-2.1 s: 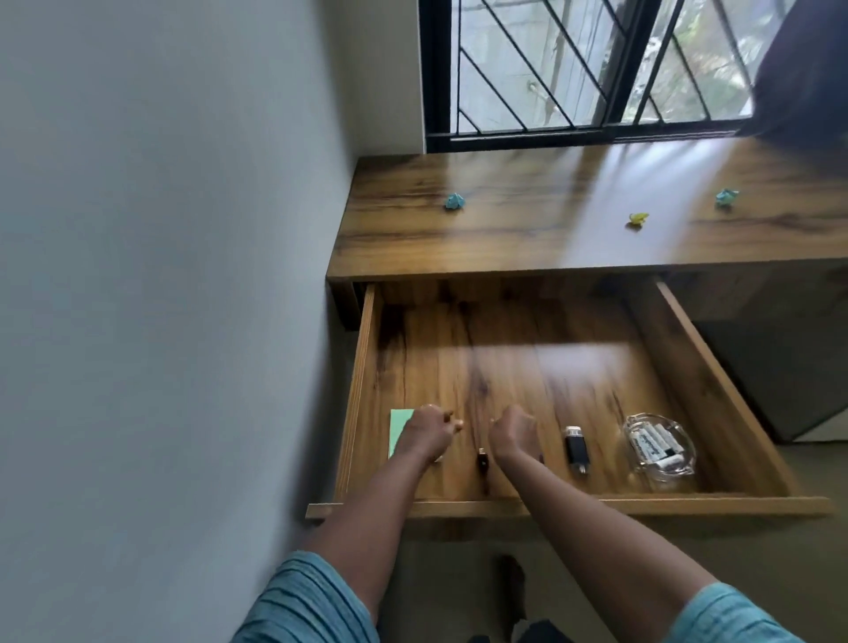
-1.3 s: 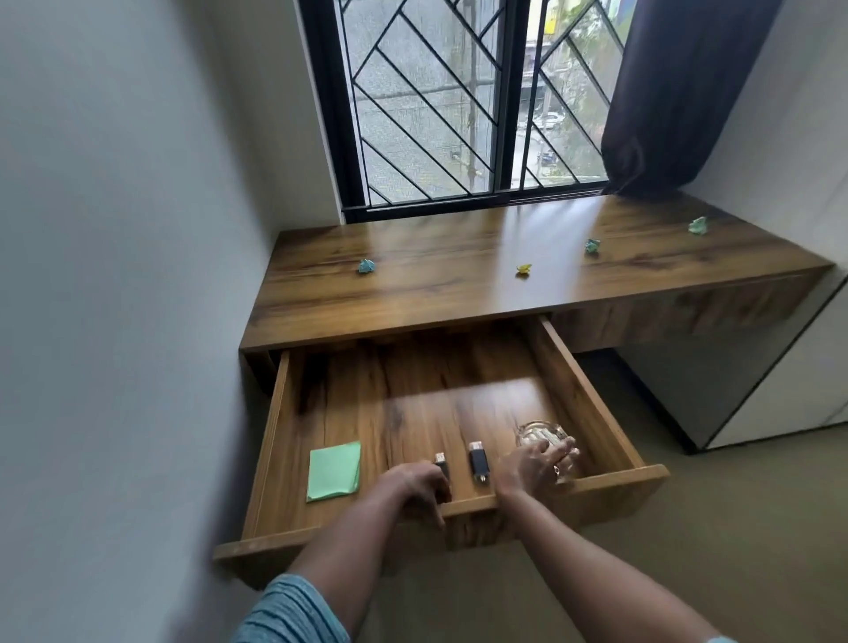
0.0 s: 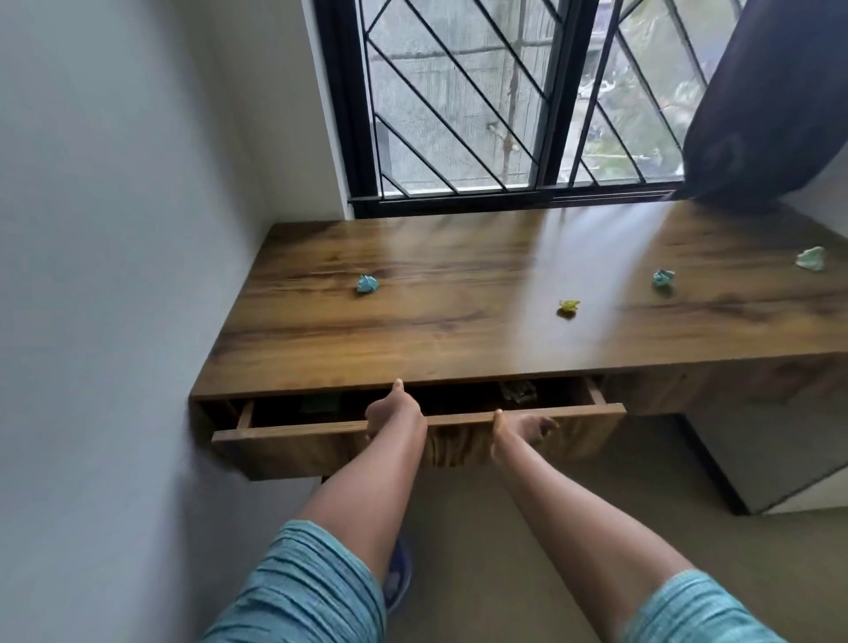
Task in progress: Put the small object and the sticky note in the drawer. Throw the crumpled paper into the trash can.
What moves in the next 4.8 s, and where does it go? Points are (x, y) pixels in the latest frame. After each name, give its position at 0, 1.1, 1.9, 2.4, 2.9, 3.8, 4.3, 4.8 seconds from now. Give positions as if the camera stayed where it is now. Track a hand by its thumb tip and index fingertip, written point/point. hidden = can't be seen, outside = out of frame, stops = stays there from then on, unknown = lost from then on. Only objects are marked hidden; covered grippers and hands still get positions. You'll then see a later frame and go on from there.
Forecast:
wooden desk drawer: (431, 431) (414, 405) stops
teal crumpled paper: (662, 278) (662, 278) (658, 272) (680, 245) (677, 260) (440, 436) (337, 580) (350, 577)
light green crumpled paper: (811, 259) (811, 259) (811, 259) hidden hidden hidden hidden (370, 545)
left hand: (401, 379)/(398, 404) (548, 321)/(521, 308) (680, 281)/(669, 273) (694, 252)/(691, 243) (679, 271)/(686, 250) (455, 444)/(438, 428) (339, 579)/(347, 574) (348, 580)/(340, 573)
right hand: (502, 410)/(559, 427) (576, 351)/(580, 360) (796, 279)/(817, 281) (794, 259)/(793, 242) (750, 269)/(743, 273) (474, 439)/(463, 426) (387, 529)/(383, 548) (370, 545)/(364, 539)

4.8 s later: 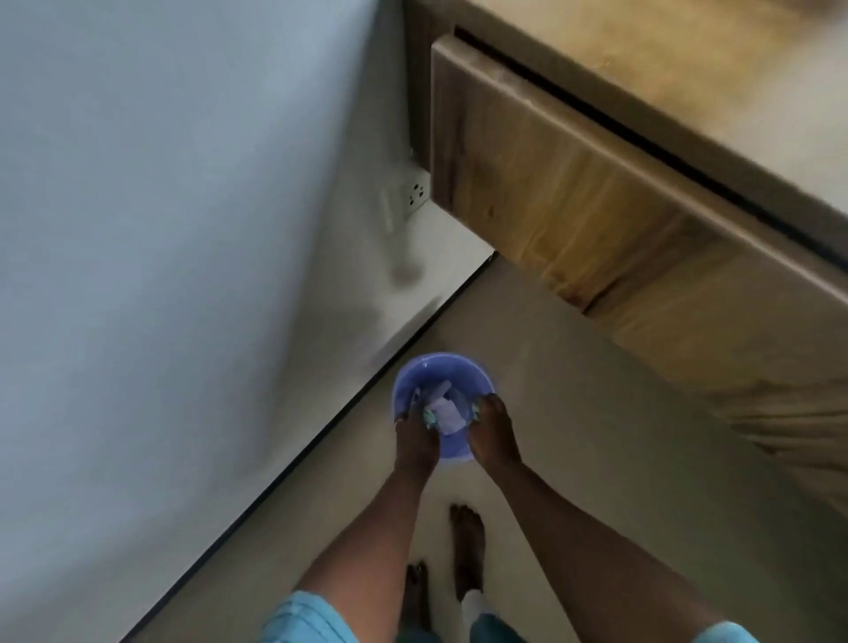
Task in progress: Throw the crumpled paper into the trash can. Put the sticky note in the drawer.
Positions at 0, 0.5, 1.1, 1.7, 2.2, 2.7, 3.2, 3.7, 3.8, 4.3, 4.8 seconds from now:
yellow crumpled paper: outside outside outside hidden hidden hidden hidden (697, 388) (596, 411) (484, 419) (445, 452)
blue crumpled paper: outside outside outside outside outside outside outside (589, 357) (515, 394) (443, 408) hidden
left hand: (428, 423)/(425, 405) (429, 467)/(436, 442) outside outside outside outside outside (599, 362)/(578, 341) (524, 392)/(516, 378) (444, 409)/(433, 394) (441, 479)/(433, 463)
right hand: (476, 417)/(473, 401) (501, 455)/(487, 447) outside outside outside outside outside (724, 393)/(669, 390) (615, 416)/(584, 419) (483, 418)/(481, 414) (496, 478)/(480, 459)

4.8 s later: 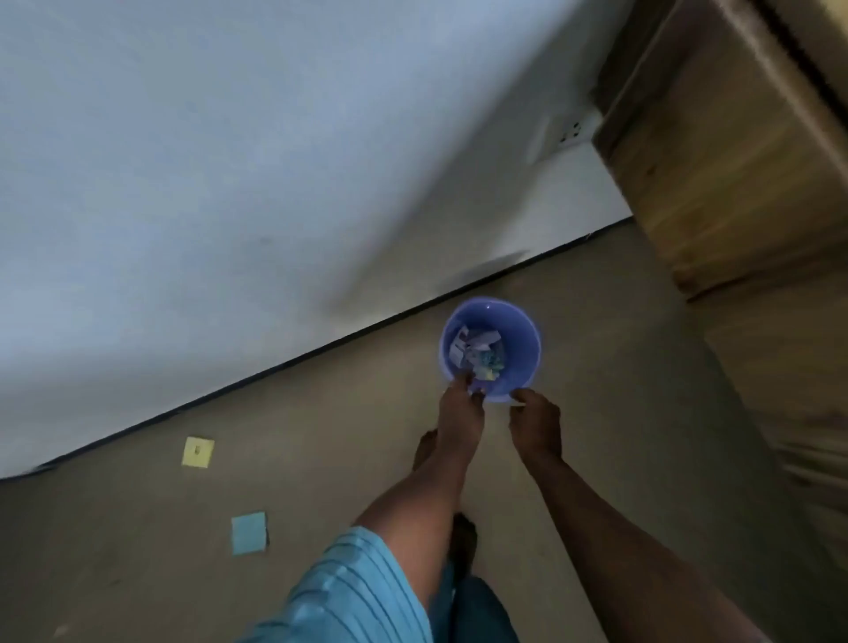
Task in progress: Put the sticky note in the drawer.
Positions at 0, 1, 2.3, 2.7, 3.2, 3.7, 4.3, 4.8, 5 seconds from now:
thick blue sticky note pad: (249, 533) (249, 533) (255, 529) (240, 534) (268, 487) (493, 469) outside outside outside
yellow sticky note pad: (197, 452) (197, 452) (214, 449) (248, 473) (332, 485) (705, 542) outside outside outside
left hand: (478, 393)/(474, 378) (190, 624)/(185, 609) (248, 547)/(242, 548) (231, 552)/(229, 553) (238, 520)/(243, 493) (455, 527)/(456, 494) outside outside outside
right hand: (523, 414)/(514, 395) (201, 542)/(205, 521) (209, 457)/(217, 441) (247, 483)/(240, 481) (329, 501)/(332, 481) (741, 610)/(744, 567) outside outside outside

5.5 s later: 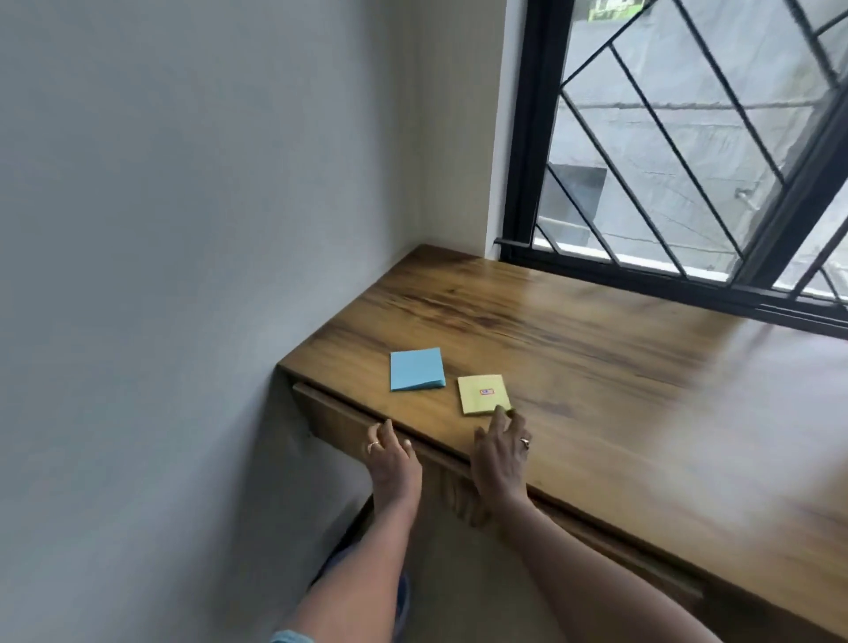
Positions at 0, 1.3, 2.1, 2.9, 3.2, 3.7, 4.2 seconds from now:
green sticky note pad: outside outside outside outside outside (537, 404) (602, 386)
light blue sticky note pad: outside outside outside outside outside (466, 424) (517, 350)
right hand: (486, 437)/(498, 409) outside outside outside outside (547, 418)/(552, 402) (616, 395)/(630, 397)

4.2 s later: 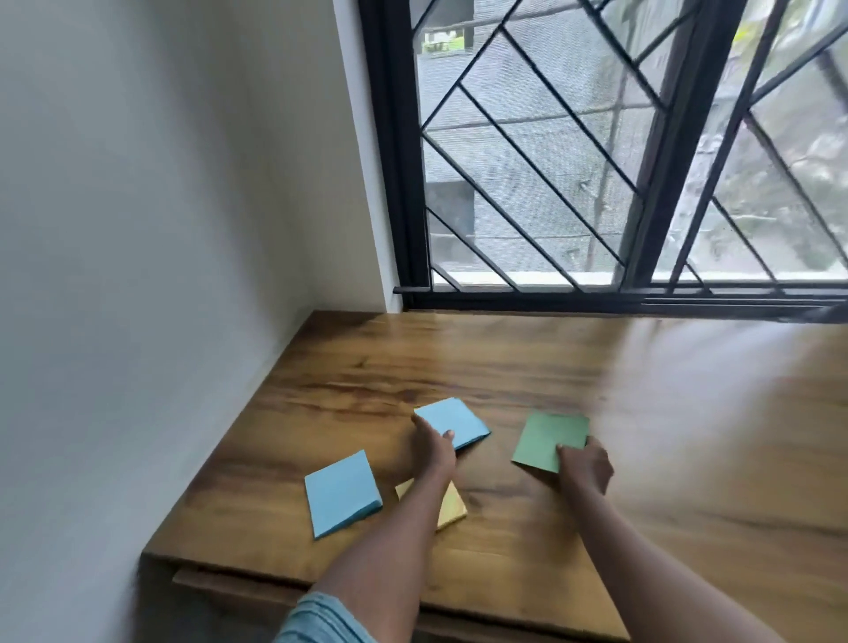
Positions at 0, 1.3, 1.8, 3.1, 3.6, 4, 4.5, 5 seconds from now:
wooden desk drawer: (431, 627) (446, 606) outside outside outside stops
thick blue sticky note pad: (342, 493) (342, 493) (342, 493) (342, 493) (342, 493) (355, 486) (358, 509) outside
yellow sticky note pad: (441, 504) (441, 504) (441, 504) (441, 504) (441, 504) (425, 503) (438, 545) outside
left hand: (444, 430)/(409, 417) outside/(411, 599) outside outside outside (342, 490)/(317, 465) (336, 515)/(326, 473) outside
right hand: (567, 451)/(579, 444) outside outside outside outside (418, 515)/(457, 500) (425, 560)/(470, 516) outside

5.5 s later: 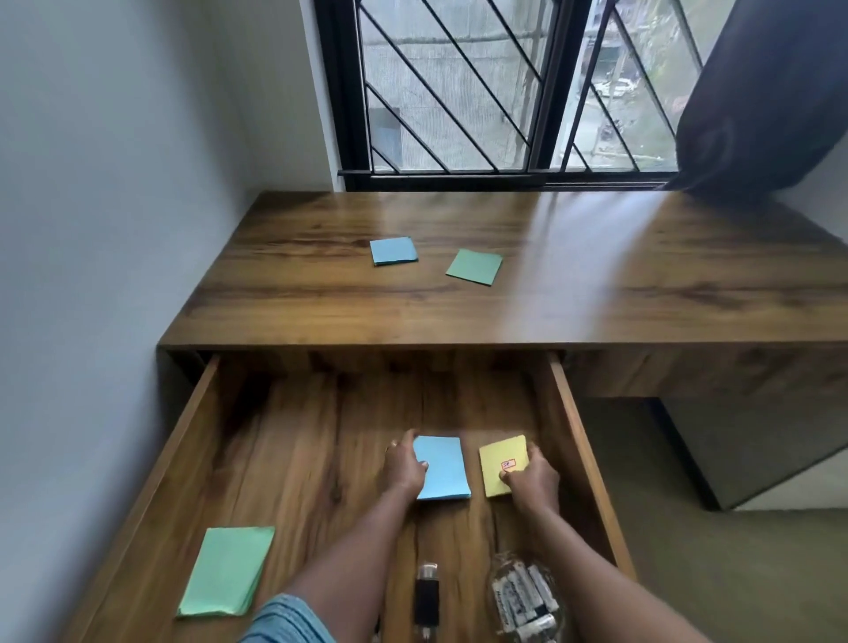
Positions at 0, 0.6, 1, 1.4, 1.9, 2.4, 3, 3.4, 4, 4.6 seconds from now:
green sticky note pad: (474, 266) (474, 266) (474, 266) (474, 266) (472, 259) (463, 273) (417, 400) (362, 468) (343, 472) (349, 476)
light blue sticky note pad: (394, 251) (394, 251) (394, 251) (394, 251) (397, 251) (397, 259) (349, 368) (277, 459) (264, 466) (258, 471)
left hand: (425, 460)/(412, 428) (457, 479)/(433, 439) (451, 443)/(433, 408) (396, 298)/(388, 271) (399, 247)/(375, 230) (387, 267)/(380, 235) (320, 364)/(319, 334) (248, 450)/(252, 418) (289, 473)/(259, 444) (274, 478)/(247, 453)
right hand: (506, 473)/(529, 445) (505, 489)/(502, 448) (491, 481)/(488, 448) (482, 319)/(484, 314) (450, 264)/(501, 264) (442, 289)/(486, 275) (441, 390)/(441, 392) (374, 461)/(388, 454) (331, 472)/(370, 443) (348, 485)/(390, 453)

